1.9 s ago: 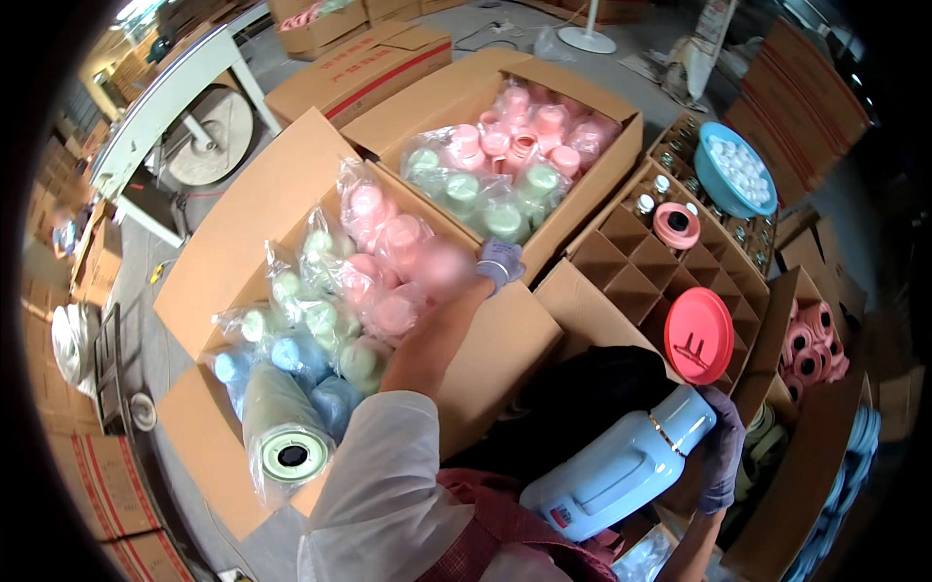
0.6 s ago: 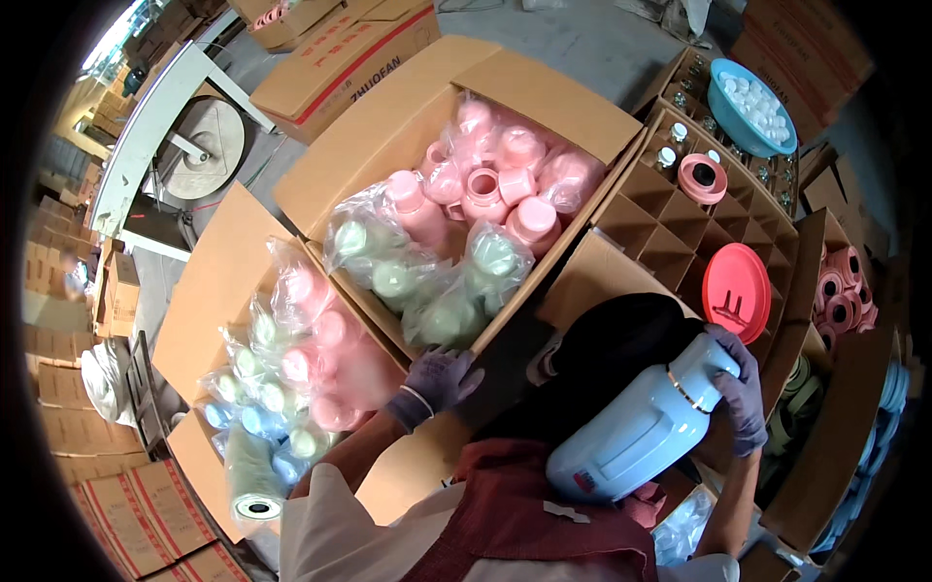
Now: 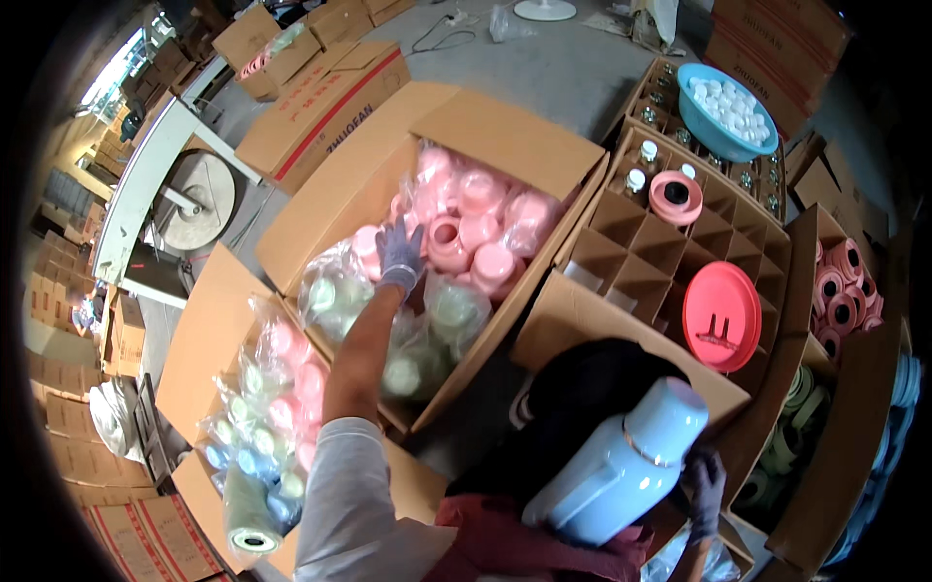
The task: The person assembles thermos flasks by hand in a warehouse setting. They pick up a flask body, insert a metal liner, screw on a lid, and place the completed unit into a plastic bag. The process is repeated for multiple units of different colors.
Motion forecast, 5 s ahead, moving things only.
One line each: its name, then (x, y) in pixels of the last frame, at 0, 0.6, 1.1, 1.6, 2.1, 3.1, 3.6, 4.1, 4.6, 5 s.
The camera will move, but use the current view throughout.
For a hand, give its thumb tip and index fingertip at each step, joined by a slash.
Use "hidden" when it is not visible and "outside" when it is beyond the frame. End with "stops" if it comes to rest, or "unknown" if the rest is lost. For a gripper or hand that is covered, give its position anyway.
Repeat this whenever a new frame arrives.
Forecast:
light blue thermos flask: (619, 469) (619, 469) (619, 469) (619, 469) (619, 469) (460, 443) (406, 276) stops
clear plastic bag: (379, 247) (401, 190) (430, 114) (667, 274) (720, 345) (440, 469) (402, 269) (409, 276) stops
pink cup lid: (367, 242) (367, 242) (367, 242) (367, 242) (367, 242) (367, 242) (367, 242) (390, 216) (427, 178) (743, 298)
left hand: (424, 254)/(419, 222) (414, 217)/(402, 191) (424, 100)/(431, 102) (626, 255)/(636, 222) (627, 351)/(633, 335) (412, 424)/(432, 410) (401, 311)/(388, 294) (373, 219)/(363, 219) (434, 181)/(424, 165) (385, 256)/(369, 241)
right hand: (697, 462)/(696, 452) (671, 479)/(689, 462) (715, 379)/(720, 366) (733, 203)/(722, 206) (697, 365)/(727, 334) (569, 521)/(565, 488) (529, 371)/(523, 343) (605, 393)/(597, 374) (530, 284)/(540, 242) (725, 323)/(737, 308)

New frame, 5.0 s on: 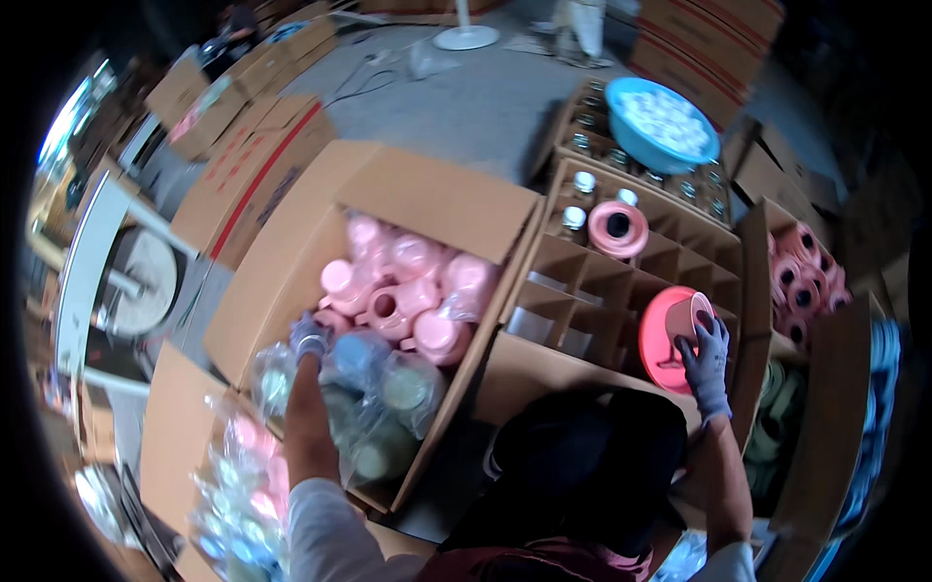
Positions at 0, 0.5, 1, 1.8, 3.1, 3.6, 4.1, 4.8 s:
pink thermos body: (331, 324) (470, 285) (593, 504) (578, 496) (578, 496) (550, 526) (683, 425) (632, 427)
pink cup lid: (690, 316) (694, 371) stops
pink thermos base with black center: (617, 228) (617, 228) (617, 228) (597, 307) (589, 294) stops
silver flask liner with white stopper: hidden hidden hidden (610, 245) (636, 409) (577, 532) (746, 411) (707, 493)
left hand: (327, 325)/(308, 312) (366, 419)/(335, 367) (609, 277)/(608, 255) (580, 337)/(582, 322) (649, 382)/(654, 304) (506, 519)/(525, 491) (604, 432)/(620, 397) (569, 409)/(580, 367)
right hand: (675, 342)/(685, 325) (670, 355)/(675, 292) (677, 482)/(673, 471) (613, 246)/(617, 227) (664, 504)/(687, 458) outside/(651, 554) (768, 514)/(840, 433) (706, 547)/(748, 447)

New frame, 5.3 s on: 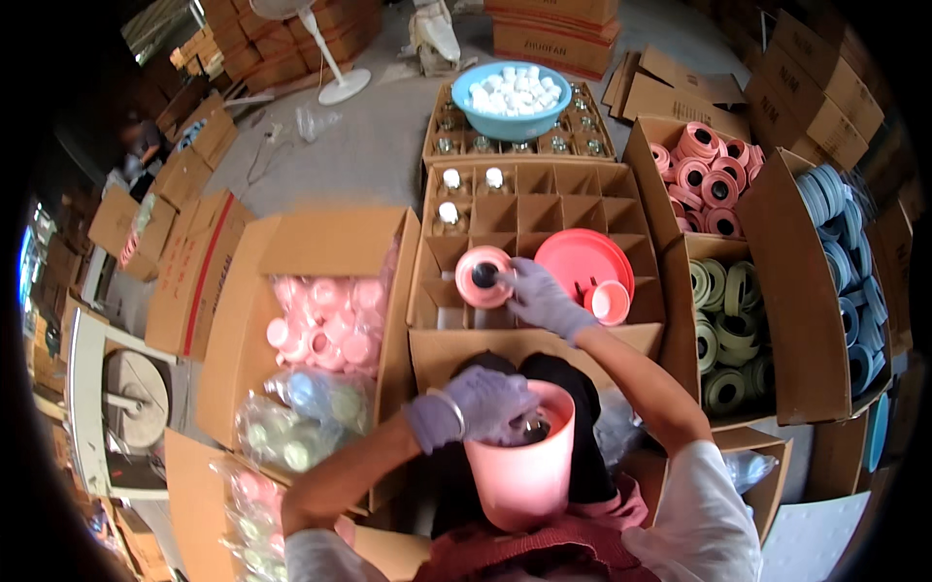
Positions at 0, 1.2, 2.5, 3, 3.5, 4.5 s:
pink thermos body: (520, 458) (542, 488) (572, 511) (593, 475) (588, 478) (501, 348)
pink thermos base with black center: (485, 276) (560, 282) (624, 477) (648, 465) (641, 443) (493, 233)
silver flask liner with white stopper: (530, 426) (544, 444) hidden (503, 468) hidden hidden
left hand: (522, 431)/(523, 411) (583, 384)/(574, 296) (524, 484)/(534, 473) (593, 496)/(606, 482) (561, 463)/(570, 445) (468, 398)/(470, 374)
right hand: (511, 302)/(502, 283) (570, 376)/(564, 331) (644, 492)/(643, 463) (655, 443)/(634, 439) (667, 444)/(665, 408) (631, 312)/(648, 294)

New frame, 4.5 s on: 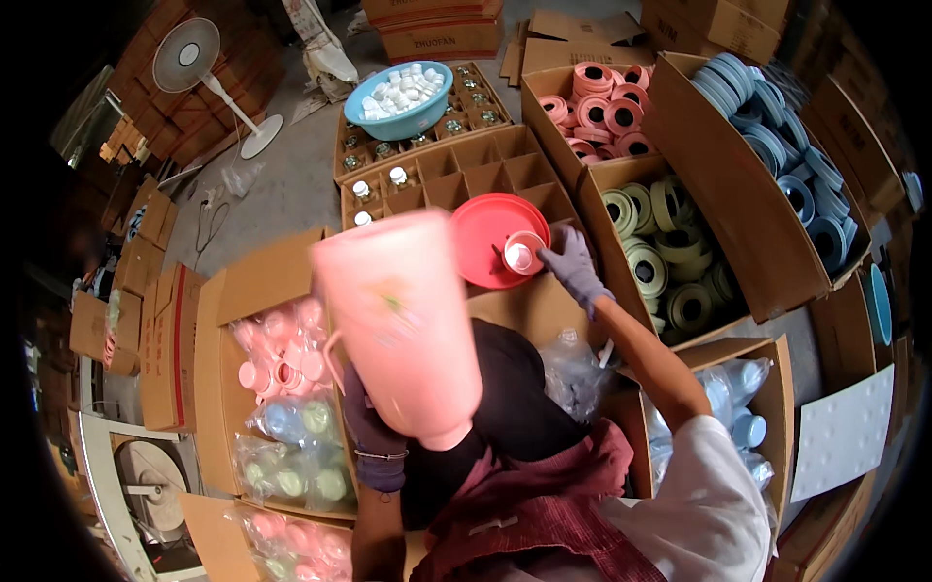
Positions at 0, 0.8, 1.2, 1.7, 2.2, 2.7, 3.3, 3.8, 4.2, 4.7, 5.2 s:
pink thermos body: (399, 323) (413, 274) (403, 273) (398, 394) (397, 420) (407, 411) (479, 436) stops
pink cup lid: (524, 253) (510, 318) (504, 329) hidden hidden hidden (452, 360) (444, 356) stops
pink thermos base with black center: (379, 228) (342, 236) (324, 226) (440, 361) (419, 391) (472, 371) (469, 514) hidden hidden hidden hidden
red-handled two-prong wrench: (497, 260) (497, 260) (497, 260) (497, 261) (426, 349) (475, 357) (508, 244) (502, 259) stops
clear plastic bag: hidden hidden hidden hidden (313, 373) (313, 373) (313, 373) (327, 370) (319, 302) (416, 252) (425, 291)
left hand: (376, 374)/(374, 353) (418, 331)/(426, 303) (417, 340)/(418, 309) (317, 395)/(320, 386) (355, 399)/(360, 386) (335, 416)/(336, 405) (495, 440)/(495, 419) (316, 338)/(305, 338) (293, 265)/(300, 248) (391, 277)/(396, 270) (369, 300)/(377, 290)
right hand: (532, 255)/(547, 233) (524, 366)/(493, 361) (521, 312)/(518, 280) (496, 258)/(496, 250) (440, 364)/(434, 359) (454, 361)/(466, 361) (514, 249)/(518, 236) (433, 291)/(424, 278) (328, 242)/(332, 255) (426, 260)/(430, 216) (449, 278)/(443, 272)

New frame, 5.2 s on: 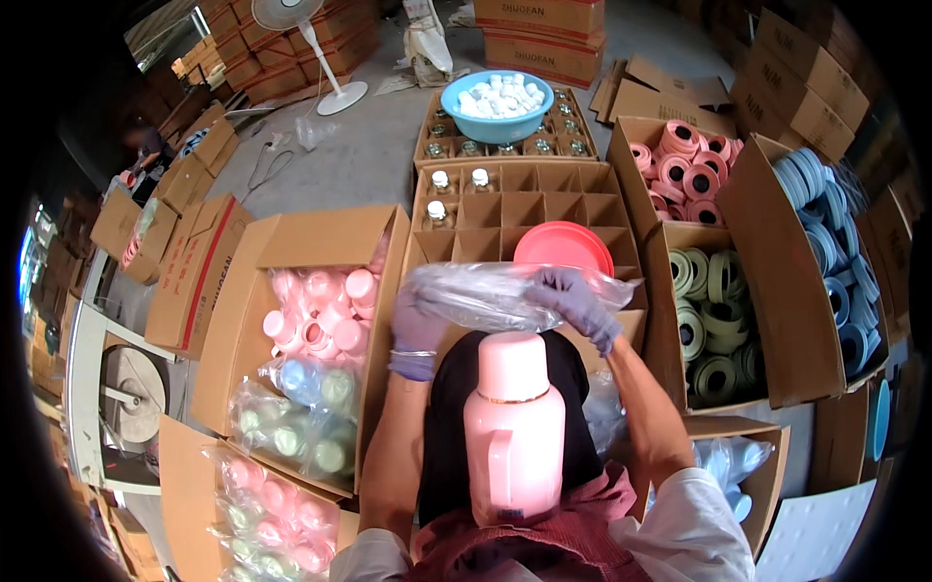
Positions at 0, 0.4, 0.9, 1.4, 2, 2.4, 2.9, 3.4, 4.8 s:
pink thermos body: (514, 444) (515, 452) (523, 464) (752, 505) (707, 506) stops
pink cup lid: (513, 365) (519, 384) (496, 392) (785, 453) (709, 508) (706, 519) stops
clear plastic bag: (502, 295) (528, 374) (523, 454) (757, 494) (708, 502) stops
light blue thermos body: hidden (717, 497) (717, 497) (717, 497) (717, 497) (717, 497) (684, 379) (520, 337) (495, 365)
light blue cup lid: (740, 506) (740, 506) (740, 506) (740, 506) (740, 506) (740, 506) (778, 447) (617, 426) hidden
silver flask liner with white stopper: (437, 215) (437, 215) (437, 215) (437, 215) (437, 215) (437, 215) (437, 215) (437, 215) (469, 246)
left hand: (445, 287)/(456, 280) (477, 504)/(495, 489) (543, 573)/(568, 558) (599, 560)/(617, 551) (605, 497)/(616, 491) (611, 492)/(622, 483) (626, 365)/(634, 324) (449, 275)/(463, 284) (402, 238)/(444, 220)
right hand: (531, 291)/(525, 283) (572, 394)/(577, 376) (582, 515)/(607, 455) (766, 504)/(766, 511) (701, 531)/(697, 531) (710, 512)/(703, 511) (736, 482)/(720, 460) (609, 438)/(644, 377) (496, 281)/(481, 245)

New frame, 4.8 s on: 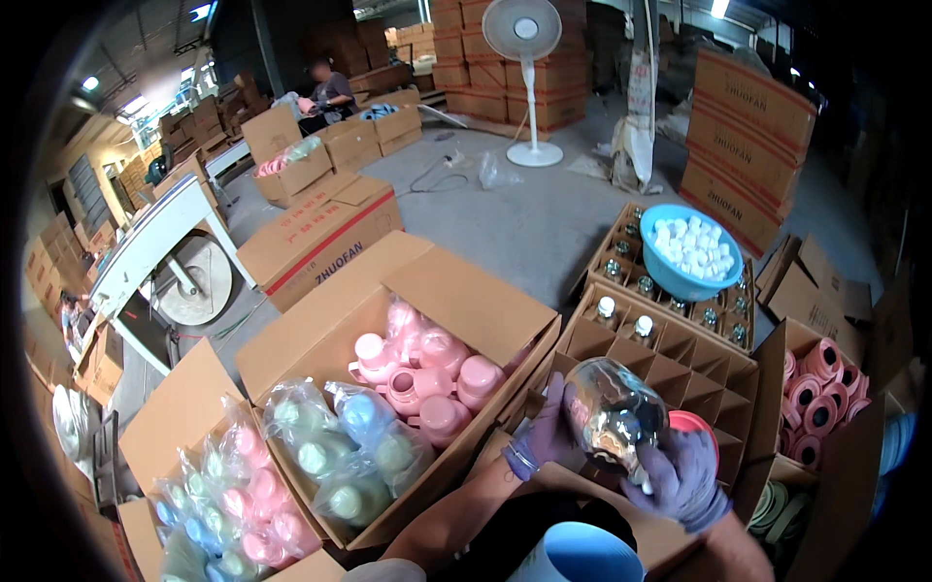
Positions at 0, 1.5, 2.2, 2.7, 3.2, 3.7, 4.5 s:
light blue thermos body: (580, 560) (629, 572) outside outside outside outside outside
silver flask liner with white stopper: (615, 412) (705, 558) outside outside outside outside outside
left hand: (559, 372)/(607, 373) (592, 547)/(600, 501) (585, 560)/(629, 537) outside outside outside/(594, 581) (711, 572)/(729, 514)
right hand: (629, 480)/(643, 448) outside/(745, 547) outside unknown

